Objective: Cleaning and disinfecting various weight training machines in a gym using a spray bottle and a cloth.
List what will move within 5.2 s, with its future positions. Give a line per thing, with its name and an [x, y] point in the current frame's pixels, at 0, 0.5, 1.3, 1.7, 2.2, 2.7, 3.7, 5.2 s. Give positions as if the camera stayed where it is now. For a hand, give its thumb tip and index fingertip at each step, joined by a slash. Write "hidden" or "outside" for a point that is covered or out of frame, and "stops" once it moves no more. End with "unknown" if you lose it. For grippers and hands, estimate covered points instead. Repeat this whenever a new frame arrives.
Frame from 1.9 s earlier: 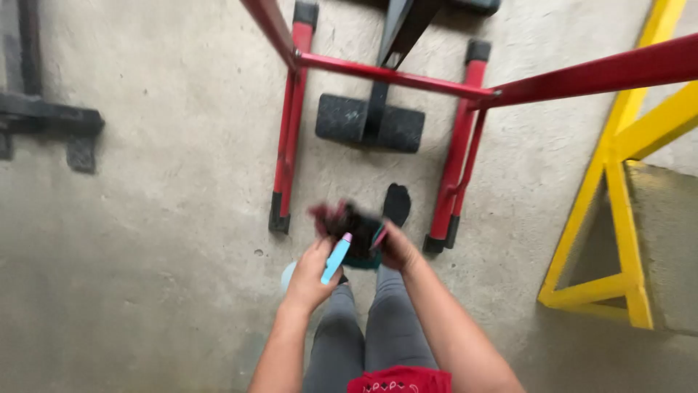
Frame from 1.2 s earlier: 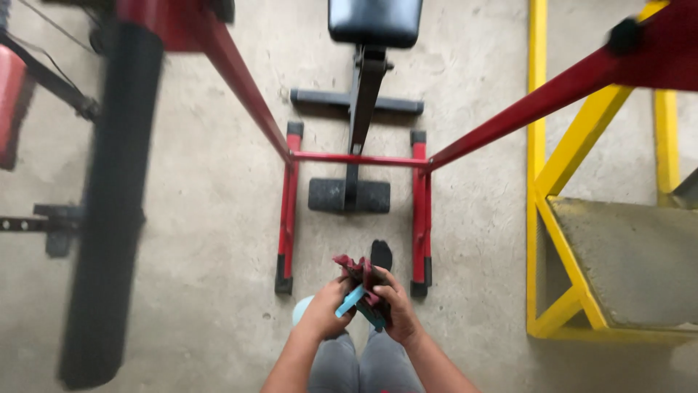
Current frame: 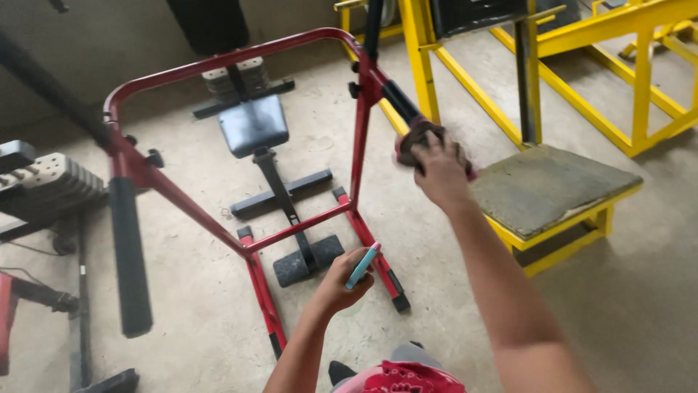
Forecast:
white spray bottle with blue trigger head: [358, 272] [416, 276] [471, 297] [447, 290] [445, 251] [445, 184] [397, 162] [405, 153]
dark cloth with pink and teal edges: [425, 147] [428, 159] [491, 274] [463, 262] [454, 219] [451, 173] outside [378, 149]
left hand: [369, 277]/[380, 254] [427, 271]/[432, 246] [483, 305]/[487, 290] [459, 295]/[457, 275] [456, 251]/[449, 234] [442, 173]/[432, 157] [404, 142]/[385, 137] [408, 134]/[389, 129]
right hand: [417, 173]/[414, 149] [426, 186]/[420, 181] [519, 274]/[502, 273] [490, 261]/[477, 261] [475, 215]/[460, 216] [468, 159]/[453, 163] outside [376, 151]/[366, 159]

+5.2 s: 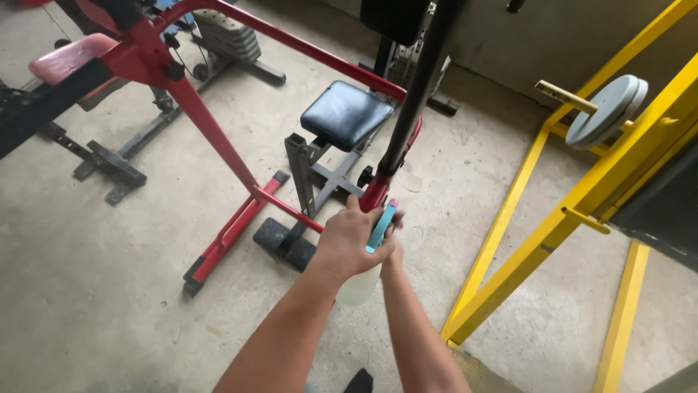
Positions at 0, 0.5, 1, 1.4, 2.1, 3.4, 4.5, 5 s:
white spray bottle with blue trigger head: [369, 255] [368, 254] [368, 258] [355, 288] outside [440, 253] [451, 224] [456, 216]
dark cloth with pink and teal edges: [395, 222] [422, 133] [364, 291] [422, 267] outside [494, 253] [465, 264] [505, 229]
left hand: [391, 242]/[383, 217] [391, 248]/[385, 223] [392, 251]/[377, 216] [386, 296]/[395, 267] outside [441, 261]/[457, 249] [455, 232]/[467, 224] [455, 222]/[473, 217]
right hand: [389, 221]/[377, 218] [417, 157]/[406, 147] [371, 270]/[362, 267] [438, 279]/[423, 263] outside [496, 253]/[499, 251] [475, 267]/[469, 261] [518, 235]/[514, 230]

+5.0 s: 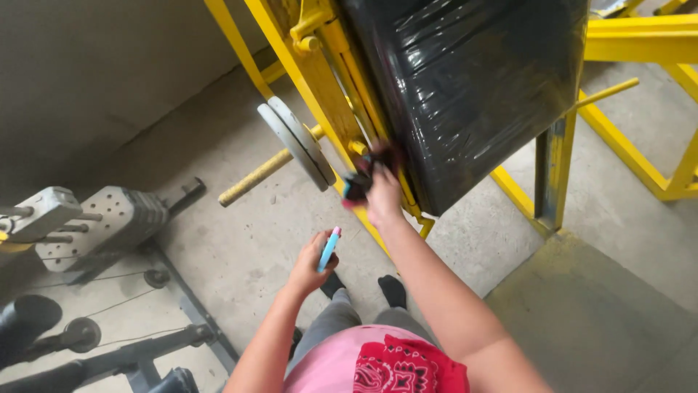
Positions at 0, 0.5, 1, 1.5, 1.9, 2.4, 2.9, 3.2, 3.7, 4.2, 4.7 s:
white spray bottle with blue trigger head: [326, 255] [324, 232] [350, 193] [357, 181] [358, 178] [359, 178] [353, 179] [352, 172] [352, 162] [340, 164] [348, 172]
dark cloth with pink and teal edges: [366, 175] [371, 269] [396, 82] [395, 121] [431, 199] outside [398, 159] [424, 222] outside [413, 49] [450, 184]
left hand: [332, 260]/[335, 233] [334, 233]/[341, 210] [359, 197]/[367, 169] [363, 187]/[369, 162] [364, 186]/[370, 159] [365, 187]/[369, 162] [360, 184]/[366, 161] [358, 172]/[363, 155] [357, 163]/[358, 141] [353, 157]/[355, 131] [360, 162]/[361, 136]
right hand: [380, 168]/[372, 163] [374, 266]/[373, 261] [410, 90]/[403, 79] [401, 157]/[379, 135] [433, 216]/[425, 208] [332, 29]/[317, 5] [401, 188]/[388, 167] [429, 225]/[424, 216] [394, 17]/outside [391, 89]/[403, 48] [442, 204]/[446, 187]

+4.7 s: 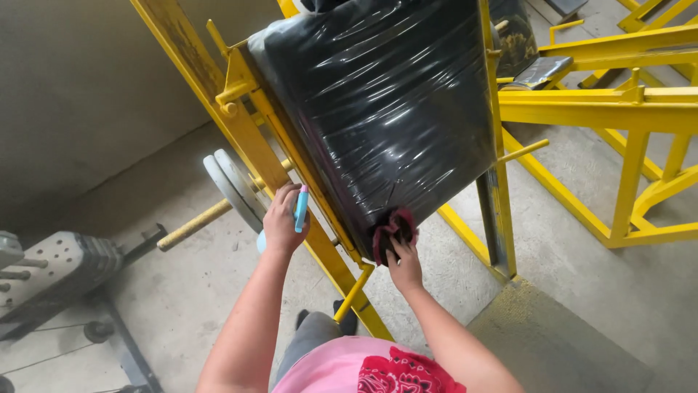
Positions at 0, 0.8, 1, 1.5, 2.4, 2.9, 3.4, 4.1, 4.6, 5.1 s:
white spray bottle with blue trigger head: [290, 219] [289, 215] [292, 216] [294, 215] [300, 208] [298, 202] [313, 184] [325, 193] [324, 188] [330, 187]
dark cloth with pink and teal edges: [394, 234] [382, 230] [380, 231] [378, 261] [364, 180] [347, 56] [320, 8] [378, 196] [359, 74] [355, 16]
left hand: [302, 211]/[303, 189] [301, 211]/[302, 185] [300, 208]/[302, 188] [304, 210]/[303, 186] [308, 209]/[303, 184] [307, 200]/[305, 180] [323, 184]/[312, 159] [333, 173]/[327, 159] [334, 174]/[334, 152] [338, 176]/[333, 157]
right hand: [387, 252]/[391, 237] [373, 241]/[382, 226] [373, 233]/[385, 226] [382, 258]/[379, 255] [352, 185]/[374, 171] [332, 76]/[336, 47] [318, 40]/[298, 12] [387, 218]/[369, 205] [360, 93]/[348, 75] [341, 31]/[330, 5]

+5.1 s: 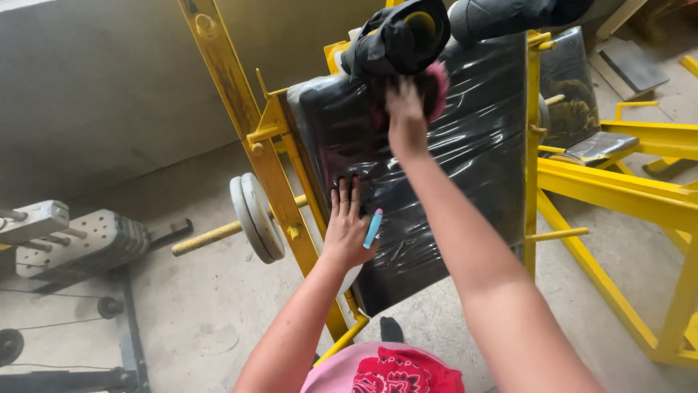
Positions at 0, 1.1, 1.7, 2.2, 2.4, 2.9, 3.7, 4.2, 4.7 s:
white spray bottle with blue trigger head: [362, 249] [372, 248] [369, 255] [370, 253] [375, 249] [384, 245] [392, 240] [399, 233] [400, 231]
dark cloth with pink and teal edges: [410, 95] [419, 158] [431, 81] [439, 251] [440, 247] [440, 153] [456, 141] [461, 217] [485, 90]
left hand: [372, 239]/[370, 219] [385, 228]/[378, 198] [385, 231]/[371, 212] [386, 230]/[373, 215] [390, 226]/[372, 214] [402, 224]/[390, 204] [404, 216]/[391, 196] [412, 210]/[394, 197] [414, 209]/[407, 180]
right hand: [395, 106]/[388, 84] [415, 175]/[405, 152] [424, 110]/[413, 83] [437, 271]/[431, 247] [429, 259]/[434, 240] [431, 172]/[424, 147] [449, 164]/[436, 144] [453, 236]/[446, 219] [476, 111]/[466, 83]

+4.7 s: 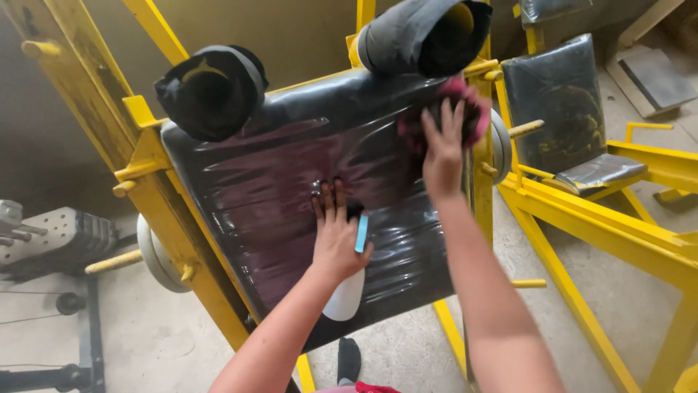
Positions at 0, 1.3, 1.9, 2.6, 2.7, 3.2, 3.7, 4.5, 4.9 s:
white spray bottle with blue trigger head: [350, 267] [353, 268] [342, 310] [278, 389] [260, 383] outside outside outside outside
dark cloth with pink and teal edges: [446, 118] [466, 286] [388, 301] [361, 324] [338, 314] [219, 207] [270, 338] [279, 375] [222, 358]
left hand: [368, 243]/[362, 211] [369, 243]/[364, 215] [358, 286]/[353, 271] [289, 373]/[294, 352] [273, 373]/[275, 349] outside/[163, 370] outside/[169, 386] outside/[184, 376] outside/[194, 379]
right hand: [438, 140]/[423, 110] [463, 284]/[476, 273] [382, 334]/[376, 303] [353, 333]/[371, 312] [329, 327]/[341, 303] [212, 225]/[193, 194] [264, 348]/[257, 328] [287, 386]/[274, 379] [229, 358]/[211, 362]

